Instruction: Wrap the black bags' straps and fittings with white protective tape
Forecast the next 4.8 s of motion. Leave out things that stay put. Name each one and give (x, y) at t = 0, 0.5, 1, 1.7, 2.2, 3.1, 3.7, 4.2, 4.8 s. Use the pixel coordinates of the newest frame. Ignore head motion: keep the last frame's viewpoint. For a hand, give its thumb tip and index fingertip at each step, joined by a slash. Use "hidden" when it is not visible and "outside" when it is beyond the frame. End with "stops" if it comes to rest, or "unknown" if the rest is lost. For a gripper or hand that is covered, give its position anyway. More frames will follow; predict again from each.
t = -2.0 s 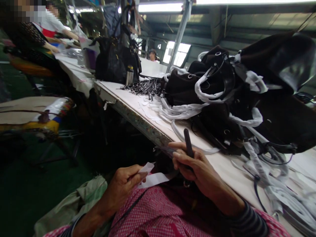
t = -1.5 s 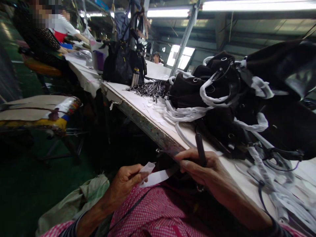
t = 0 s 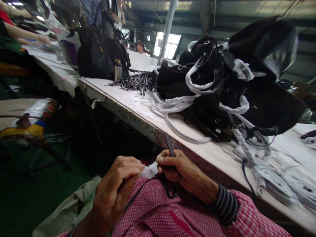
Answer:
white protective tape strip: (150, 170) (145, 165) (146, 175) (145, 159) (148, 162) (144, 142) (150, 150) (150, 140) (138, 136)
black strap with metal clasp: (172, 155) (169, 158) (168, 157) (181, 146) (174, 122) (178, 145) (189, 159) (188, 164) (184, 170)
left hand: (137, 175)/(143, 173) (133, 158)/(134, 159) (133, 158)/(138, 160) (137, 165)/(133, 157) (141, 163)/(140, 162) (146, 131)/(145, 136) (154, 131)/(157, 128) (152, 124)/(153, 116) (137, 136)/(134, 129)
right hand: (156, 160)/(160, 164) (153, 162)/(155, 170) (153, 162)/(155, 169) (168, 142)/(169, 150) (169, 120)/(168, 123) (164, 142)/(166, 150) (177, 157)/(177, 166) (175, 163)/(177, 173) (172, 172)/(168, 174)

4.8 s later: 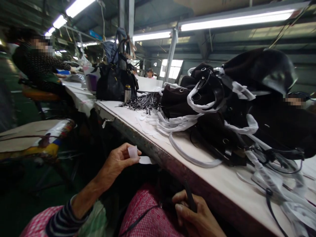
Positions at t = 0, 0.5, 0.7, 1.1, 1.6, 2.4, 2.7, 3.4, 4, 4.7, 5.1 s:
white protective tape strip: (140, 158) (148, 180) (146, 191) (150, 198) (151, 200) (152, 197) (158, 203) (146, 210) (149, 219) (151, 224) (161, 216)
black strap with metal clasp: (191, 202) (193, 212) (189, 198) (176, 198) (175, 205) (179, 207) (189, 214) (179, 221) (175, 217) (178, 227) (177, 218)
left hand: (139, 159)/(137, 151) (145, 187)/(149, 188) (147, 195)/(152, 197) (151, 201)/(154, 204) (151, 209)/(156, 206) (148, 216)/(148, 216) (157, 226)/(155, 220) (153, 227)/(154, 211) outside/(160, 227) outside/(168, 226) outside/(182, 216)
right hand: (175, 204)/(172, 205) (191, 213)/(193, 214) (194, 208)/(196, 205) (181, 205)/(184, 206) (179, 211)/(182, 213) (191, 186)/(180, 204) (206, 218)/outside (189, 230)/outside (183, 222)/outside (187, 236)/outside (181, 229)/outside

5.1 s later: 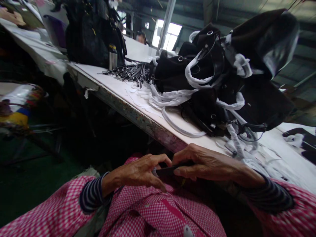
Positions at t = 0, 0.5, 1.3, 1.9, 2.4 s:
white protective tape strip: (155, 172) (159, 165) (156, 162) (118, 162) (127, 159)
black strap with metal clasp: (170, 170) (169, 167) (172, 165) (151, 164) (161, 150)
left hand: (169, 192)/(172, 171) (174, 179)/(173, 138) (155, 170)/(151, 174) (116, 162)/(111, 173) (132, 174)/(128, 168)
right hand: (174, 177)/(178, 183) (174, 172)/(163, 165) (169, 176)/(159, 163) (167, 177)/(164, 174) (171, 150)/(175, 153)

